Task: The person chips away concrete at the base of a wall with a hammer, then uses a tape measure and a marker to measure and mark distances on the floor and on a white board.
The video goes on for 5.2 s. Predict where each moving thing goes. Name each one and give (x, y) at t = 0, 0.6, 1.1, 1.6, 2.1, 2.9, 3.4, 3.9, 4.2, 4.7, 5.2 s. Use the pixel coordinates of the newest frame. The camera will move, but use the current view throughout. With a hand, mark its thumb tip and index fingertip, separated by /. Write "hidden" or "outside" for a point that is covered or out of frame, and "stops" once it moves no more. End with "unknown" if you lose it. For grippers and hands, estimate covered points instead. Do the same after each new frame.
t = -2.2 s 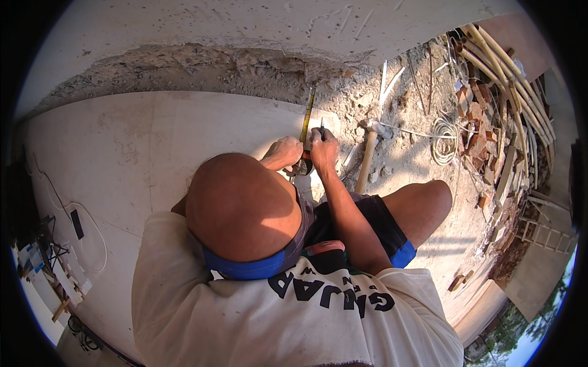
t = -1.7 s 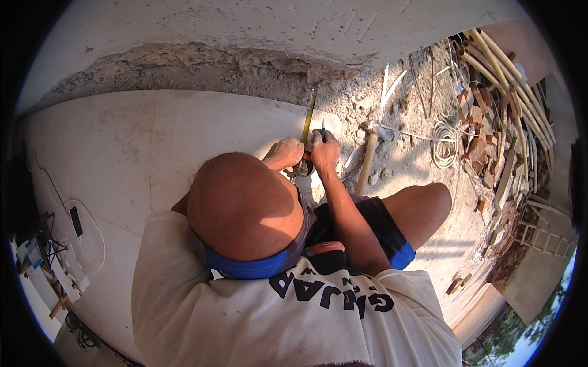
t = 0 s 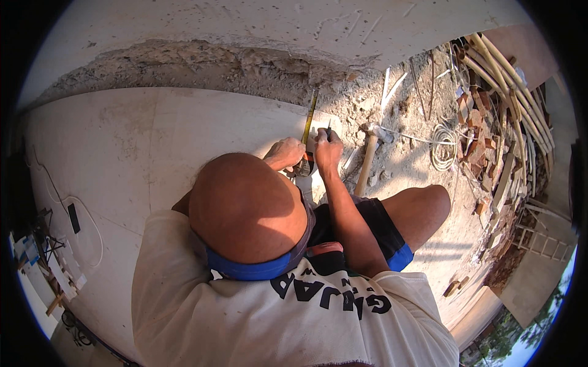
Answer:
orange and black tape measure with yellow blade: hidden (304, 165) (268, 159) (113, 263) outside outside outside outside outside stops
marker pen: (329, 131) (332, 132) (345, 138) (461, 138) hidden hidden hidden hidden (107, 359) outside outside
right hand: (322, 131)/(320, 135) (324, 132)/(321, 135) (336, 133)/(332, 135) (451, 138)/(449, 141) (203, 112)/(219, 94) (52, 269)/(54, 267) (52, 298)/(53, 295) (94, 334)/(92, 331) (106, 359)/(106, 356) (119, 359)/(117, 357) outside

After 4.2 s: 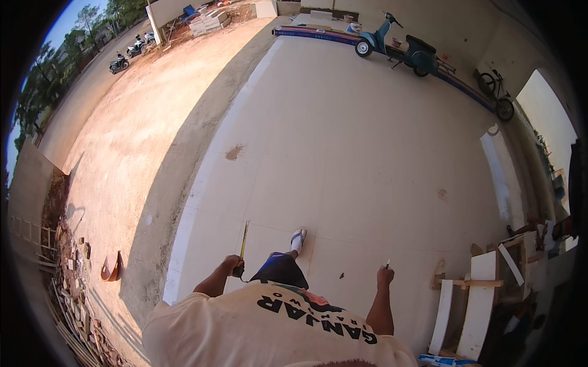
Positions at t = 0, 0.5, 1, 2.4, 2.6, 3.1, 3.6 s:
orange and black tape measure with yellow blade: (238, 269) (297, 157) (324, 117) (307, 52) (298, 41) (285, 35) (269, 27)
marker pen: (387, 265) (405, 186) (410, 131) (348, 37) (342, 42) (325, 32) (297, 18)
left hand: (247, 261)/(246, 263) (300, 152)/(299, 154) (323, 112)/(324, 113) (306, 50)/(306, 52) (297, 39)/(299, 40) (285, 35)/(286, 35) (268, 27)/(268, 26)
right hand: (385, 270)/(383, 274) (373, 243)/(375, 248) (405, 131)/(405, 135) (346, 38)/(347, 40) (340, 41)/(342, 43) (325, 32)/(327, 34) (297, 17)/(298, 19)

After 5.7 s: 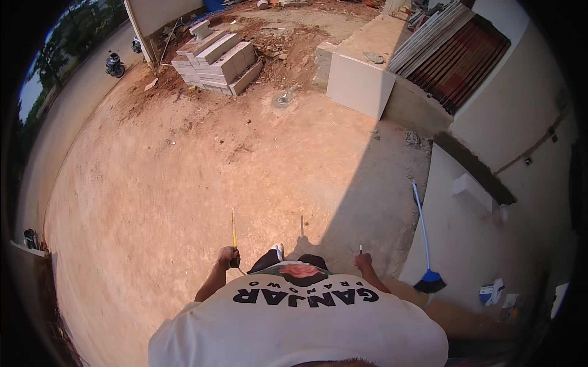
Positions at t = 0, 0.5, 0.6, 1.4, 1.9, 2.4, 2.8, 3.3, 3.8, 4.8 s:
orange and black tape measure with yellow blade: (235, 260) (242, 178) (256, 169) (287, 81) (314, 64) (325, 59) (327, 58) (326, 59) (318, 63) (310, 70)
marker pen: (361, 250) (356, 203) (363, 187) (362, 137) (384, 101) (387, 85) (387, 89) (388, 91) (383, 98) hidden
large white tile board: (358, 87) (358, 87) (358, 87) (358, 87) (358, 87) (347, 87) (346, 88) (347, 90) (345, 98) (338, 103)
left hand: (239, 250)/(237, 254) (249, 170)/(249, 172) (259, 161)/(260, 164) (289, 75)/(290, 78) (314, 60)/(315, 62) (325, 56)/(325, 56) (327, 56)/(327, 57) (325, 57)/(326, 58) (319, 62)/(319, 64) (312, 71)/(313, 72)
right hand: (358, 255)/(361, 257) (356, 220)/(357, 218) (361, 199)/(362, 196) (354, 141)/(355, 144) (377, 101)/(377, 103) (385, 83)/(385, 88) (384, 87)/(384, 91) (385, 89)/(384, 92) (382, 98)/(382, 100) (374, 104)/(374, 107)

